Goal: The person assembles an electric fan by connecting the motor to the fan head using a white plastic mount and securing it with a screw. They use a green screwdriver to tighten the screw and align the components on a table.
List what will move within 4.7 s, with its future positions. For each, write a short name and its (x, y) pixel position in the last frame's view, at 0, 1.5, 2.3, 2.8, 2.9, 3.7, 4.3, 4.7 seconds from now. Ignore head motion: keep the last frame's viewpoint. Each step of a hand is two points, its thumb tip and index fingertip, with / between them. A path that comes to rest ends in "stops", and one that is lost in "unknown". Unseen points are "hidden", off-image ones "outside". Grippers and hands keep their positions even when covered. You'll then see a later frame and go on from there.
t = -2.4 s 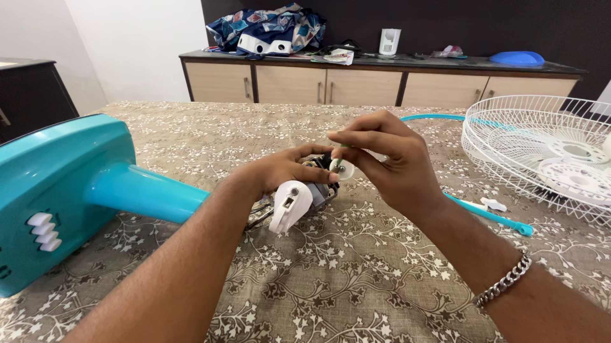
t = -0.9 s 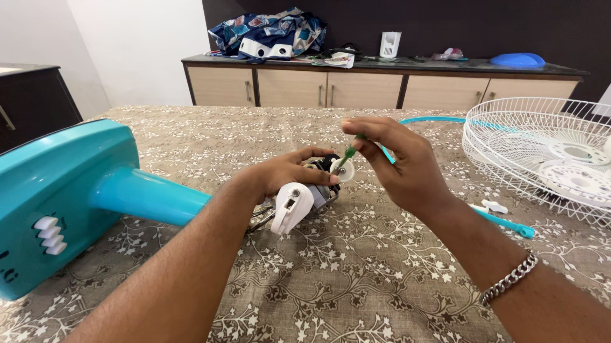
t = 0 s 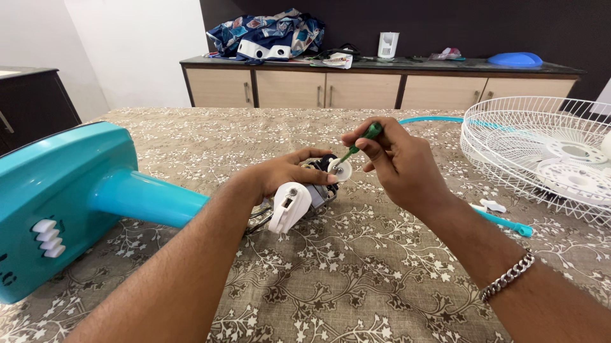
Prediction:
green screwdriver: (356, 147) (347, 149) (345, 150) (348, 149) (349, 148) (350, 150) (345, 147) (342, 155)
right hand: (361, 142)/(358, 135) (357, 147)/(338, 132) (350, 145)/(340, 125) (354, 143)/(348, 126) (355, 142)/(349, 123) (356, 144)/(352, 124) (353, 145)/(339, 124) (342, 153)/(329, 134)

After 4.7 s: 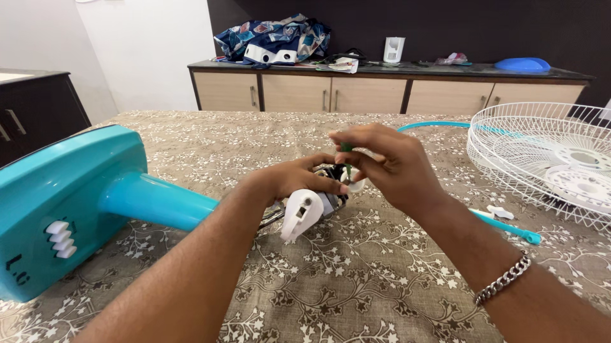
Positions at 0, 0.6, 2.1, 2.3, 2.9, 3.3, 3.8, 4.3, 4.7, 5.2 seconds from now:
teal fan base with neck: (88, 202) (88, 202) (88, 202) (88, 202) (88, 202) (88, 202) (88, 202) (88, 202) (88, 202) (75, 203)
fan motor with white plastic mount: (325, 194) (324, 194) (321, 190) (319, 188) (318, 189) (318, 189) (323, 192) (334, 206) (329, 209) (329, 210)
green screwdriver: (347, 160) (354, 152) (359, 154) (355, 152) (349, 155) (352, 153) (399, 188) (392, 209) hidden hidden
left hand: (344, 194)/(340, 165) (342, 190)/(339, 161) (337, 185)/(335, 161) (336, 184)/(334, 161) (334, 182)/(332, 160) (334, 181)/(331, 161) (339, 202)/(347, 162) (347, 232)/(373, 186) (193, 126)/(194, 129) (145, 191)/(115, 228)
right hand: (347, 158)/(335, 139) (359, 152)/(357, 127) (354, 162)/(356, 140) (348, 161)/(354, 137) (339, 160)/(349, 139) (339, 158)/(352, 138) (385, 182)/(390, 159) (380, 170)/(377, 167) (334, 202)/(339, 177) (330, 212)/(336, 182)

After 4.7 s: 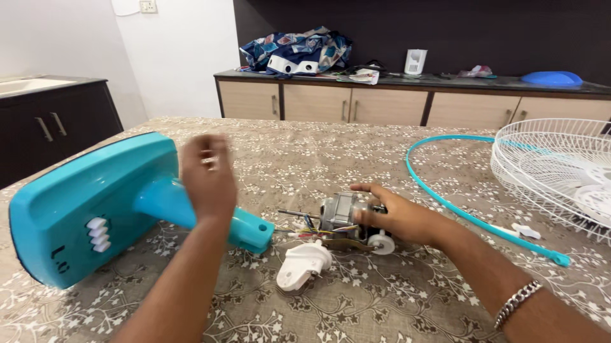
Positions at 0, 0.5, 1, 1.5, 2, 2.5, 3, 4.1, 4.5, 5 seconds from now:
teal fan base with neck: (124, 202) (115, 205) (136, 197) (160, 188) (160, 188) (160, 188) (160, 188) (151, 184) (137, 188) (147, 175)
fan motor with white plastic mount: (347, 221) (348, 221) (349, 209) (365, 185) (363, 197) (361, 195) (364, 203) (359, 208) (355, 222) (357, 221)
left hand: (222, 137)/(222, 140) (174, 196)/(145, 230) (202, 176)/(197, 187) (296, 186)/(314, 198) (304, 189)/(314, 191) (299, 185)/(305, 184) (280, 173)/(311, 182) (234, 164)/(251, 171) (217, 169)/(241, 169) (221, 171)/(235, 168)
right hand: (354, 214)/(358, 189) (349, 224)/(355, 194) (355, 199)/(356, 197) (367, 181)/(381, 172) (365, 197)/(386, 184) (369, 199)/(387, 179) (362, 213)/(367, 184) (387, 226)/(361, 181) (386, 180)/(389, 187) (350, 203)/(372, 196)

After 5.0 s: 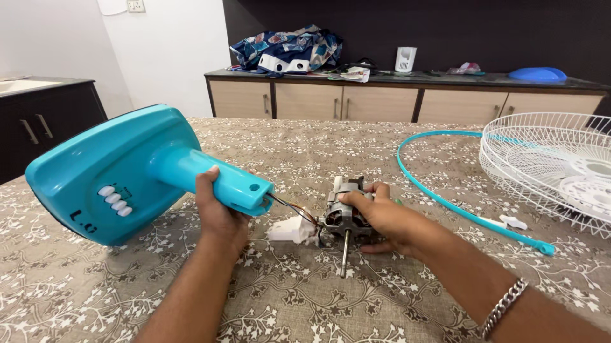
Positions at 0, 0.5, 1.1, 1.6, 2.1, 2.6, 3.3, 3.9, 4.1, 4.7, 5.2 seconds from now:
teal fan base with neck: (136, 173) (137, 178) (164, 176) (195, 179) (195, 179) (195, 179) (195, 179) (195, 179) (195, 179) (173, 178) (167, 179)
fan motor with white plastic mount: (348, 216) (343, 213) (343, 210) (347, 208) (349, 208) (346, 205) (353, 208) (363, 207) (366, 202) (360, 205) (375, 187)
left hand: (211, 169)/(226, 167) (218, 171)/(229, 172) (257, 171)/(259, 176) (294, 233)/(296, 208) (299, 229)/(302, 205) (294, 210)/(304, 213) (303, 230)/(304, 204) (301, 219)/(300, 181) (296, 215)/(294, 219) (256, 162)/(271, 172) (254, 164)/(271, 170)
right hand: (342, 198)/(363, 192) (344, 190)/(353, 186) (335, 191)/(348, 179) (346, 188)/(351, 180) (348, 188)/(355, 182) (349, 189)/(380, 173) (364, 176)/(368, 187) (368, 177)/(347, 201) (375, 171)/(352, 192) (368, 180)/(369, 163) (391, 168)/(405, 157)

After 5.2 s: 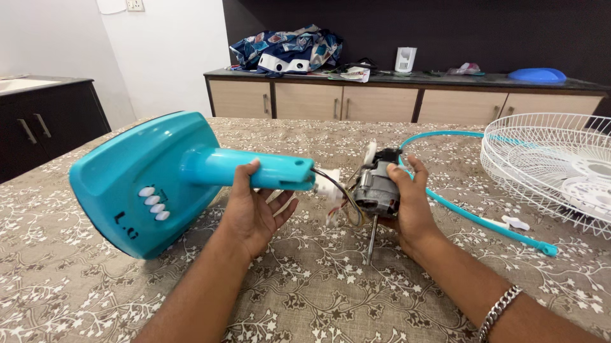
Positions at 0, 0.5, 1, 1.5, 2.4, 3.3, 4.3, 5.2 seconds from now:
teal fan base with neck: (167, 177) (173, 176) (187, 178) (189, 179) (189, 179) (188, 166) (180, 181) (181, 178)
fan motor with white plastic mount: (376, 187) (392, 179) (371, 188) (379, 190) (376, 196) (386, 195) (392, 191) (391, 191)
left hand: (255, 162)/(272, 168) (257, 169)/(264, 174) (275, 183)/(288, 218) (282, 165)/(308, 184) (314, 188)/(313, 175) (264, 169)/(223, 165) (255, 178)/(220, 194) (339, 240)/(337, 225)
right hand: (392, 168)/(407, 156) (418, 157)/(390, 154) (392, 170)/(394, 153) (403, 170)/(395, 154) (390, 172)/(386, 159) (406, 170)/(371, 180) (418, 169)/(383, 176) (416, 167)/(381, 176)

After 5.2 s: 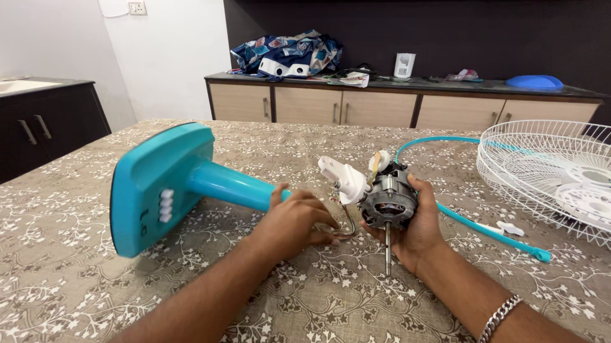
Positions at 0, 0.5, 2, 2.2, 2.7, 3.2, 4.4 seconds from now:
teal fan base with neck: (180, 185) (175, 187) (179, 185) (176, 185) (158, 187) (151, 187) (150, 190)
fan motor with white plastic mount: (388, 199) (388, 199) (370, 206) stops
left hand: (336, 247)/(334, 232) (310, 218)/(307, 211) (246, 190)/(219, 211) (256, 171)/(255, 186) (256, 173)/(262, 182) (257, 177)/(271, 179) (238, 172)/(261, 171)
right hand: (412, 176)/(378, 183) (413, 178)/(378, 185) (385, 185)/(375, 180) (379, 186)/(376, 179) (382, 184)/(382, 176) (382, 186)/(379, 176) (388, 186)/(372, 174)

